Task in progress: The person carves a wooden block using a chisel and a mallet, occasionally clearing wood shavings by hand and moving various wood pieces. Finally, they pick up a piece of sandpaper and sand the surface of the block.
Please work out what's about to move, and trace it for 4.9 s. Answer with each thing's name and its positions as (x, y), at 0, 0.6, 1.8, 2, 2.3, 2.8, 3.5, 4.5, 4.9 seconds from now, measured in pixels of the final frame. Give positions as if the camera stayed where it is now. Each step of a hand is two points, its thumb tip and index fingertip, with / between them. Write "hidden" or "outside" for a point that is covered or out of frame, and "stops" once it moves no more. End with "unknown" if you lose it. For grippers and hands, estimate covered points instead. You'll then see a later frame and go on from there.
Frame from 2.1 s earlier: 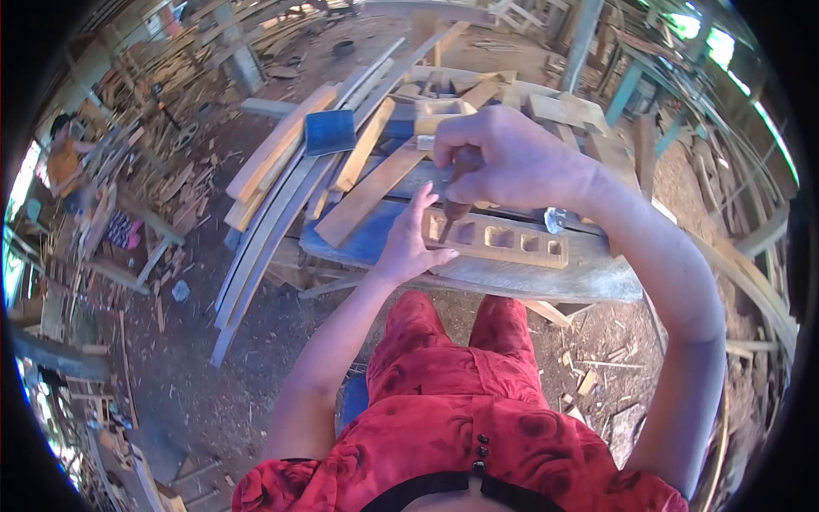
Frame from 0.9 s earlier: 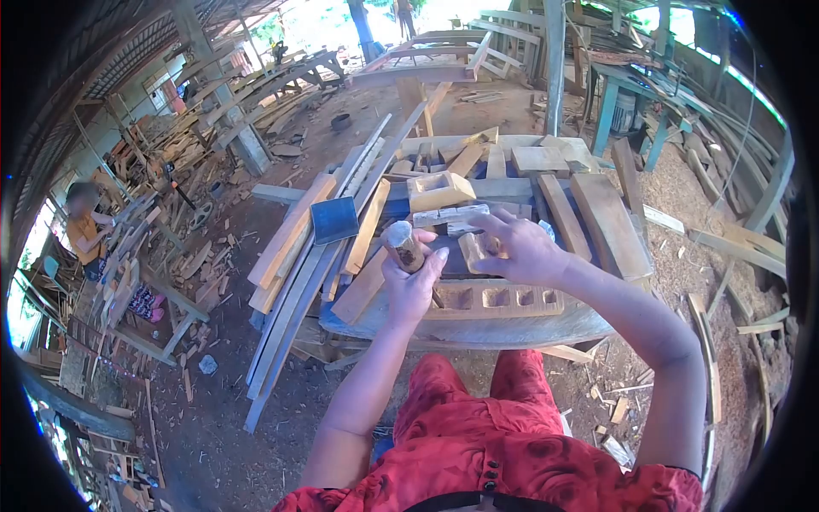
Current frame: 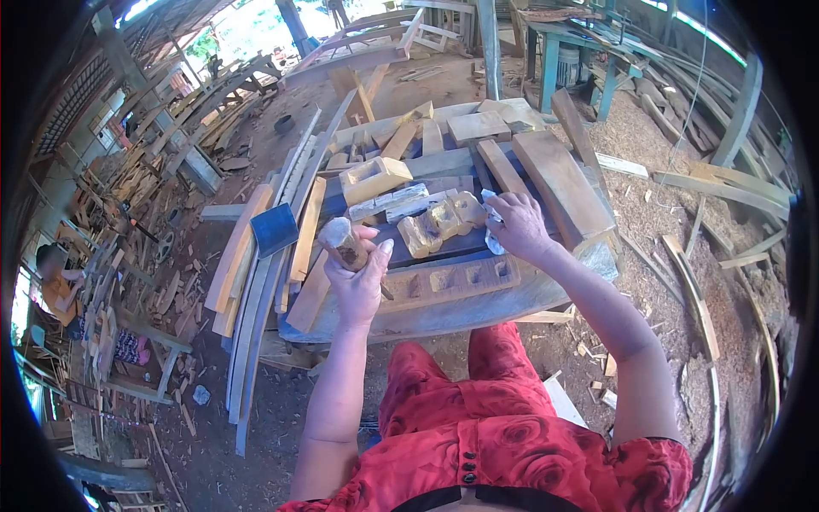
wooden-handled chisel: (358, 259) (346, 264) (346, 258) (344, 254) (344, 256) (347, 267) (334, 262) (328, 274) (326, 277)
worn notched wooden mallet block: (442, 223) (437, 226) (370, 137) (289, 176) (244, 158) (303, 214) (450, 230) (419, 218) (459, 259)
left hand: (386, 246)/(371, 233) (377, 248)/(362, 240) (377, 248)/(364, 249) (378, 247)/(367, 251) (378, 247)/(364, 245) (368, 246)/(355, 248) (348, 243)/(341, 235) (347, 263)/(340, 240) (319, 251)/(314, 234)
right hand: (490, 226)/(488, 204) (459, 240)/(432, 198) (391, 177)/(368, 101) (322, 205)/(266, 132) (287, 212)/(229, 117) (347, 227)/(302, 184) (479, 260)/(453, 208) (443, 257)/(430, 195) (480, 286)/(466, 239)

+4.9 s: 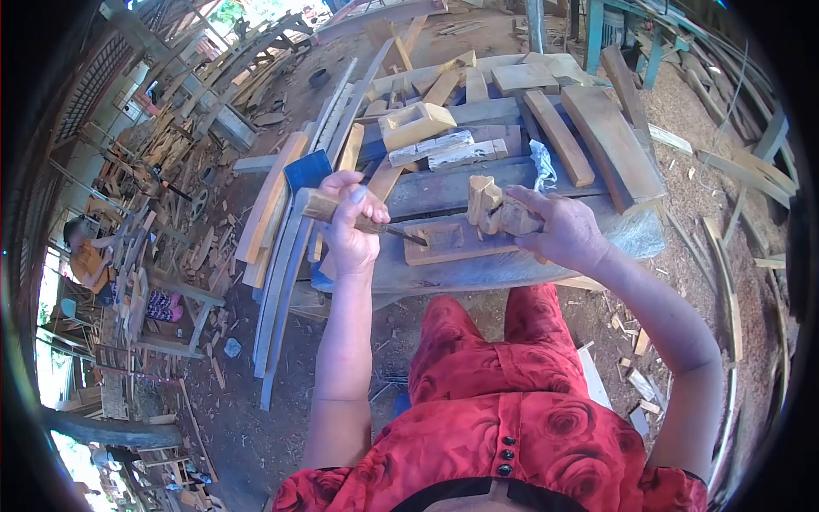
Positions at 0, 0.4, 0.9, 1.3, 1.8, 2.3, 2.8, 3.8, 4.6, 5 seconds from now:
wooden-handled chisel: (362, 221) (376, 207) (371, 210) (370, 217) (358, 234) (378, 199) (402, 190) (375, 191) (411, 181) (445, 179)
worn notched wooden mallet block: (505, 210) (495, 187) (260, 109) (271, 141) (499, 210) (498, 208) (389, 94) (488, 199) (493, 205) (462, 116)
left hand: (355, 192)/(350, 175) (399, 187)/(395, 172) (396, 193)/(391, 180) (382, 198)/(384, 191) (338, 208)/(344, 198) (395, 177)/(391, 165) (440, 183)/(431, 172) (406, 187)/(395, 186) (438, 175)/(424, 165) (467, 189)/(458, 158)
right hand: (528, 240)/(515, 187) (513, 208)/(498, 162) (333, 129)/(304, 96) (317, 162)/(287, 103) (518, 239)/(510, 187) (521, 240)/(510, 189) (444, 149)/(418, 64) (523, 229)/(506, 172) (531, 228)/(508, 179) (522, 141)/(502, 41)

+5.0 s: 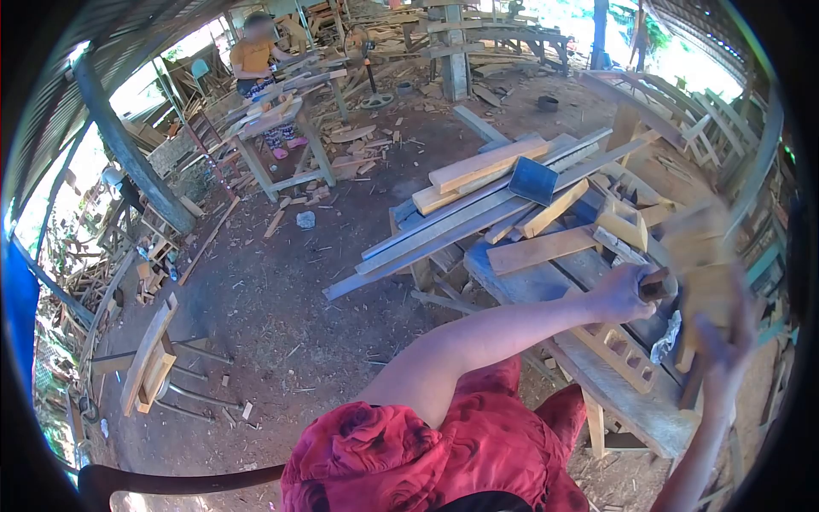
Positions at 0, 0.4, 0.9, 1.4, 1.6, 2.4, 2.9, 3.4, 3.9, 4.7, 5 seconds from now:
wooden-handled chisel: (644, 289) (631, 268) (640, 267) (656, 307) (656, 308) (602, 248) (643, 275) (653, 285) (655, 301) (654, 299) (633, 259)
worn notched wooden mallet block: (704, 275) (653, 334) (642, 335) (759, 327) (708, 329) (649, 343) (653, 341) (651, 342) (710, 308) (682, 339) (657, 341)
left hand: (650, 308)/(659, 285) (648, 285)/(649, 268) (661, 288)/(653, 273) (654, 329)/(664, 304) (655, 333)/(666, 311) (627, 243)/(621, 223) (665, 289)/(665, 278) (665, 308)/(664, 297) (667, 324)/(665, 308) (666, 327)/(669, 308) (656, 267)/(646, 260)
right hand: (714, 317)/(747, 263) (657, 375)/(677, 331) (644, 377)/(662, 336) (743, 358)/(770, 336) (710, 365)/(735, 324) (646, 378)/(664, 343) (645, 378)/(669, 339) (644, 378)/(669, 339) (720, 345)/(752, 301) (677, 367)/(700, 336) (648, 379)/(675, 342)

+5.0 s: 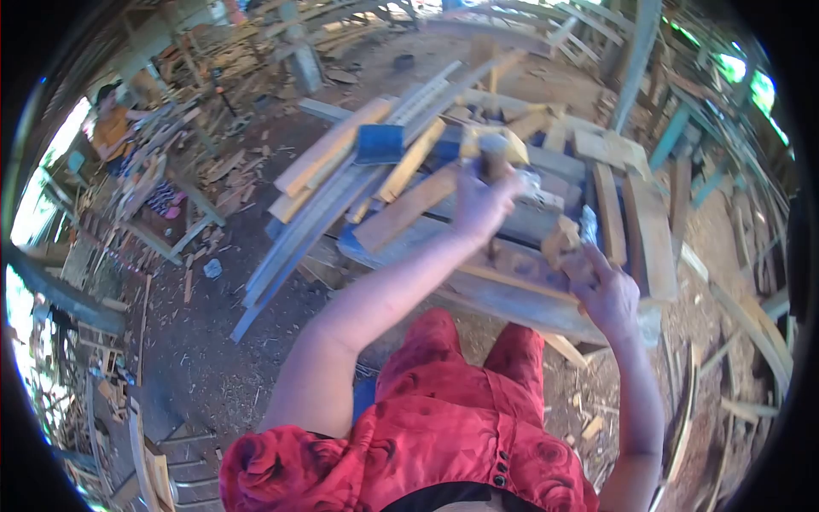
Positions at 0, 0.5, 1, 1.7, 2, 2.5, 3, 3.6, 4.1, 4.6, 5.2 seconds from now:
wooden-handled chisel: (493, 179) (513, 196) (533, 210) (549, 221) (527, 216) (476, 185) (523, 203) (535, 215) (537, 223) (449, 186) (516, 203)
worn notched wooden mallet block: (568, 250) (572, 251) (642, 172) (668, 153) (617, 206) (567, 252) (565, 252) (654, 106) (581, 189) (568, 256) (577, 245)
left hand: (523, 177)/(509, 174) (545, 206)/(538, 197) (558, 230)/(550, 212) (568, 248)/(569, 217) (556, 232)/(552, 215) (509, 187)/(500, 178) (554, 221)/(542, 210) (560, 237)/(550, 220) (564, 241)/(564, 214) (474, 168)/(461, 163) (547, 219)/(535, 206)
right hand: (577, 291)/(590, 243) (577, 292)/(590, 245) (653, 207)/(677, 158) (672, 216)/(702, 139) (607, 261)/(634, 201) (574, 291)/(583, 244) (581, 287)/(583, 242) (674, 166)/(680, 82) (618, 261)/(617, 181) (576, 295)/(584, 244) (590, 273)/(597, 223)

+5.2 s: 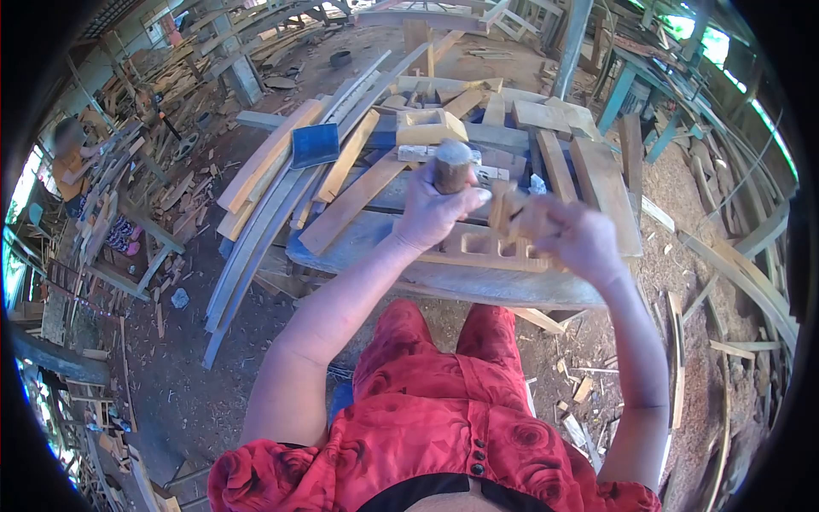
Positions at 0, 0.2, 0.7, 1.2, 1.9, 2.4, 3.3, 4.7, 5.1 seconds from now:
wooden-handled chisel: (449, 182) (456, 181) (479, 203) (428, 185) (429, 183) (462, 179) (386, 175) (460, 184) (404, 187)
worn notched wooden mallet block: (525, 215) (580, 94) (508, 148) (529, 168) (506, 225) (595, 85) (515, 228) (548, 74) (516, 180)
left hand: (484, 193)/(471, 182) (488, 198)/(474, 182) (505, 223)/(503, 195) (465, 190)/(454, 180) (461, 180)/(453, 171) (497, 196)/(483, 187) (408, 148)/(395, 149) (490, 194)/(479, 191) (437, 175)/(423, 171)
right hand: (542, 241)/(542, 189) (582, 150)/(604, 80) (558, 204)/(538, 119) (538, 225)/(551, 156) (521, 259)/(522, 213) (588, 146)/(613, 73) (537, 257)/(537, 205) (553, 155)/(552, 61) (533, 216)/(546, 152)

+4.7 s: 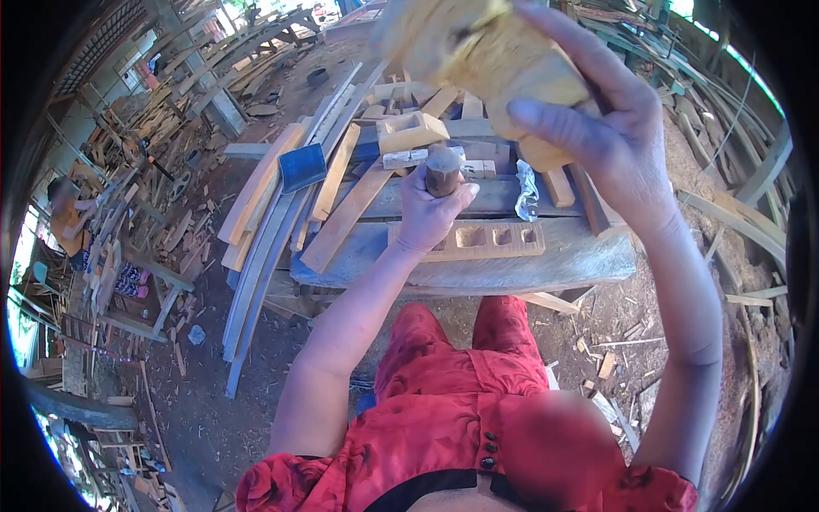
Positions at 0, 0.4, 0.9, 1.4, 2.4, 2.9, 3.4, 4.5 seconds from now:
wooden-handled chisel: (440, 183) (387, 195) (384, 222) (448, 259) (438, 260) (436, 258) (383, 254) (270, 363)
worn notched wooden mallet block: (493, 61) (496, 168) (483, 209) (485, 212) (536, 134) (491, 139) stops
wooden block with carved square recesses: (467, 239) (467, 239) (467, 239) (455, 240) (467, 240) (467, 243) (469, 243) (338, 301)
left hand: (471, 188)/(460, 186) (417, 178)/(403, 176) (402, 232)/(395, 218) (432, 283)/(425, 244) (437, 280)/(431, 249) (439, 274)/(427, 248) (399, 270)/(375, 239) (279, 351)/(268, 331)
right hand: (513, 140)/(496, 48) (516, 202)/(518, 136) (507, 244)/(500, 195) (507, 246)/(497, 199) (539, 136)/(550, 121) (487, 127)/(491, 127) (553, 252)/(562, 215) (400, 312)/(402, 256)

